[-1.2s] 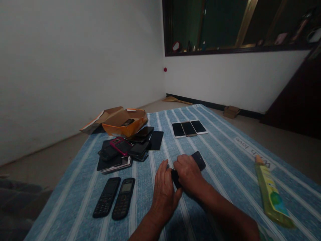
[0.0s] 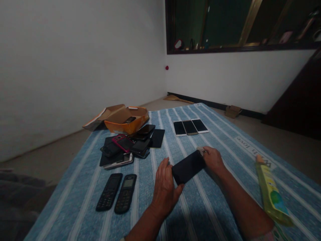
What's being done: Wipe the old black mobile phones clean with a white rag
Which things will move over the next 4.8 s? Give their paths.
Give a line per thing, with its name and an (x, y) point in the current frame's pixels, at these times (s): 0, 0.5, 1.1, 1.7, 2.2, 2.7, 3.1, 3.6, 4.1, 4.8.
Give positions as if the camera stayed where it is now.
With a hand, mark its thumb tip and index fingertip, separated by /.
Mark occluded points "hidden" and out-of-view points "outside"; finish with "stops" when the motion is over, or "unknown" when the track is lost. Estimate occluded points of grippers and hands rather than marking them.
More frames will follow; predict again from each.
black smartphone: (189, 167) (188, 167) (188, 168) (185, 167) (187, 162) (189, 159) (183, 164) (183, 163) (184, 168) (188, 163)
small white rag: (201, 150) (203, 155) (202, 155) (188, 162) (196, 154) (178, 165) (185, 160) (189, 159) (192, 162) (180, 167)
left hand: (177, 182)/(175, 167) (177, 182)/(173, 166) (180, 184)/(178, 168) (181, 178)/(177, 173) (178, 171)/(176, 174) (175, 168)/(176, 176) (176, 169)/(176, 176) (176, 171)/(176, 176) (182, 181)/(177, 175) (179, 187)/(177, 171)
right hand: (206, 153)/(199, 153) (209, 158)/(202, 159) (208, 156)/(200, 153) (192, 165)/(186, 164) (201, 156)/(194, 154) (185, 173)/(177, 168) (191, 166)/(182, 161) (195, 163)/(186, 159) (197, 164)/(191, 165) (186, 170)/(179, 166)

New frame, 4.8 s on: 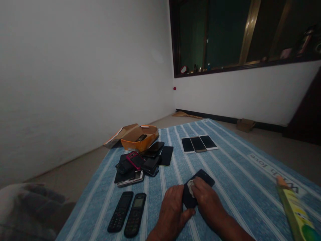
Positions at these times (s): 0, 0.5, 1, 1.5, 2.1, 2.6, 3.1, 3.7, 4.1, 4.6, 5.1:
black smartphone: (199, 182) (200, 184) (198, 184) (199, 186) (199, 185) (194, 190) (194, 193) (199, 184) (196, 188) stops
small white rag: (191, 187) (185, 195) (189, 193) hidden hidden (185, 183) (191, 179) (187, 189) (196, 186) (203, 182) (200, 182)
left hand: (191, 210)/(188, 191) (192, 208)/(188, 192) (191, 212)/(188, 193) (194, 212)/(186, 187) (192, 210)/(182, 184) (191, 211)/(184, 185) stops
right hand: (198, 190)/(190, 185) (192, 204)/(180, 190) (194, 202)/(185, 192) (182, 201)/(171, 193) (182, 197)/(172, 191) (192, 187)/(182, 185) (196, 182)/(188, 183) (195, 195)/(185, 190) (205, 196)/(193, 188) (209, 191)/(198, 184) (207, 192)/(196, 185)

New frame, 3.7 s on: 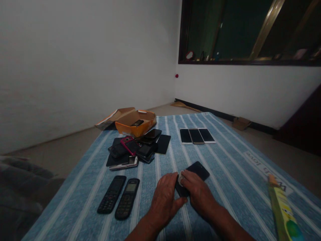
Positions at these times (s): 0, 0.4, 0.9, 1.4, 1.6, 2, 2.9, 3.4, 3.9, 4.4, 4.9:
black smartphone: (193, 175) (190, 178) (190, 179) (189, 179) (190, 179) (189, 179) (189, 181) (193, 178) (192, 178) (190, 179) (193, 174)
small white rag: (181, 179) (190, 176) (197, 173) (194, 173) (190, 177) (194, 174) (184, 169) (201, 160) (203, 162) (200, 165) (179, 174)
right hand: (188, 185)/(178, 179) (197, 186)/(186, 178) (201, 182)/(192, 175) (200, 183)/(190, 175) (198, 188)/(187, 179) (200, 184)/(189, 176) (190, 171)/(185, 175) (205, 162)/(197, 159) (206, 167)/(201, 155) (206, 168)/(199, 159) (186, 184)/(177, 176)

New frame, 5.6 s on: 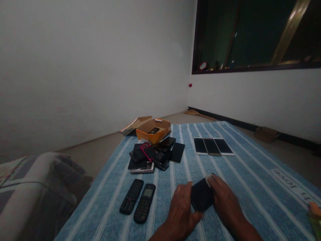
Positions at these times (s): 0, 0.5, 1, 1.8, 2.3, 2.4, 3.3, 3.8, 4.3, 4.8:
black smartphone: (203, 194) (198, 187) (201, 193) (199, 197) (193, 188) (190, 188) (194, 191) (197, 186) (199, 186) (196, 189)
small white rag: (209, 181) (202, 182) (202, 182) (203, 186) (200, 185) (198, 186) (201, 181) (190, 187) (190, 188) (197, 192)
left hand: (196, 214)/(192, 183) (196, 209)/(187, 184) (193, 209)/(194, 188) (201, 185)/(213, 181) (181, 193)/(188, 175) (181, 199)/(186, 177) (192, 205)/(184, 184) (184, 206)/(182, 183) (183, 203)/(179, 184) (184, 206)/(182, 186)
right hand: (215, 190)/(205, 179) (210, 192)/(199, 182) (210, 191)/(199, 182) (209, 190)/(199, 186) (209, 194)/(198, 190) (206, 196)/(195, 192) (204, 190)/(196, 186) (199, 198)/(187, 188) (198, 202)/(187, 189) (207, 207)/(194, 192)

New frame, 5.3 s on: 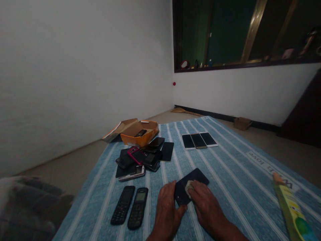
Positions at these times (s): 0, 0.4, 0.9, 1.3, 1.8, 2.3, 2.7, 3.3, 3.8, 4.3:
black smartphone: (189, 184) (193, 182) (186, 190) (187, 190) (187, 190) (198, 180) (187, 188) (193, 181) (191, 183) (194, 182)
small white rag: (189, 188) (179, 184) hidden hidden hidden hidden (187, 177) (183, 191) (189, 186) (182, 187)
right hand: (200, 200)/(187, 190) (185, 189)/(176, 185) (191, 177)/(186, 181) (194, 175)/(190, 179) (194, 176)/(189, 179) (180, 185)/(176, 187) (196, 184)/(186, 176) (193, 202)/(181, 193) (198, 198)/(187, 188) (189, 197)/(179, 188)

